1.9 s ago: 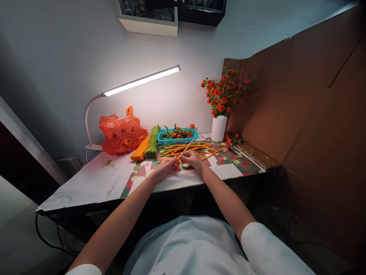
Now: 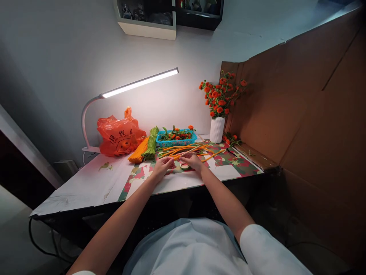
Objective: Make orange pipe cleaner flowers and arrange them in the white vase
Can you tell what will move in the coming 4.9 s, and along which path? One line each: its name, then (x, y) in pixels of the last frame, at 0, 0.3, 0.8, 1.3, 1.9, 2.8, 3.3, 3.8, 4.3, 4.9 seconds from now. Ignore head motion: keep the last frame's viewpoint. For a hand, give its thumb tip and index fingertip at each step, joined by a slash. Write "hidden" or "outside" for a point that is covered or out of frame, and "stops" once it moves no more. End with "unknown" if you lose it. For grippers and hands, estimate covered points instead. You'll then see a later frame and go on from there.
thin wooden stick: (185, 153) (186, 153) (187, 151) (187, 153) (182, 151) (183, 156) (188, 149) (188, 161) (184, 157) (186, 152)
orange pipe cleaner: (204, 161) (204, 161) (204, 160) (204, 161) (205, 160) (208, 144) (211, 159) (198, 157) (208, 151) (208, 156)
left hand: (175, 159)/(175, 161) (174, 158)/(174, 164) (177, 163)/(175, 159) (178, 162)/(178, 160) (177, 156)/(177, 157) (186, 159)/(184, 164) (183, 156)/(180, 160) (186, 163)/(181, 169) (182, 157)/(182, 165) (181, 156)/(177, 163)
right hand: (179, 159)/(177, 157) (178, 159)/(178, 159) (179, 157)/(181, 159) (177, 159)/(177, 161) (179, 160)/(180, 162) (184, 159)/(186, 161) (184, 158)/(184, 160) (190, 160)/(193, 163) (185, 156)/(188, 160) (185, 164)/(188, 166)

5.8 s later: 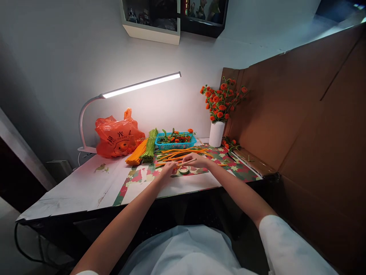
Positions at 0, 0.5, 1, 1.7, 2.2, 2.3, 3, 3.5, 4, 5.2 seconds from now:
thin wooden stick: (181, 163) (181, 162) (180, 161) (185, 157) (186, 156) (187, 156) (186, 157) (186, 157) (186, 156) (182, 158)
orange pipe cleaner: (196, 157) (202, 149) (207, 169) (208, 172) (210, 172) (211, 169) (211, 167) (210, 165) (209, 166) (201, 153)
left hand: (178, 166)/(174, 170) (183, 166)/(184, 168) (180, 163)/(181, 165) (179, 161)/(179, 165) (181, 160)/(180, 165) (181, 160)/(180, 165) (182, 160)/(181, 163) (181, 162)/(180, 162) (182, 161)/(179, 164) (183, 162)/(178, 165)

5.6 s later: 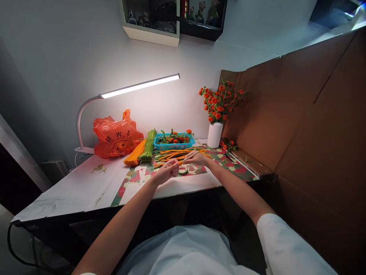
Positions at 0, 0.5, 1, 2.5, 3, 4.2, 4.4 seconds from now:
thin wooden stick: (186, 158) (181, 153) (184, 167) (183, 162) (182, 158) (176, 155) (178, 155)
orange pipe cleaner: (193, 157) (199, 158) (187, 163) (182, 163) (180, 160) (174, 158) (176, 157)
left hand: (179, 163)/(176, 167) (176, 158)/(171, 163) (182, 167)/(177, 171) (181, 164)/(173, 169) (176, 159)/(169, 165) stops
right hand: (182, 163)/(184, 165) (181, 160)/(183, 165) (182, 162)/(194, 160) (182, 164)/(191, 165) (179, 161)/(187, 167) (177, 159)/(179, 162) (178, 158)/(179, 163)

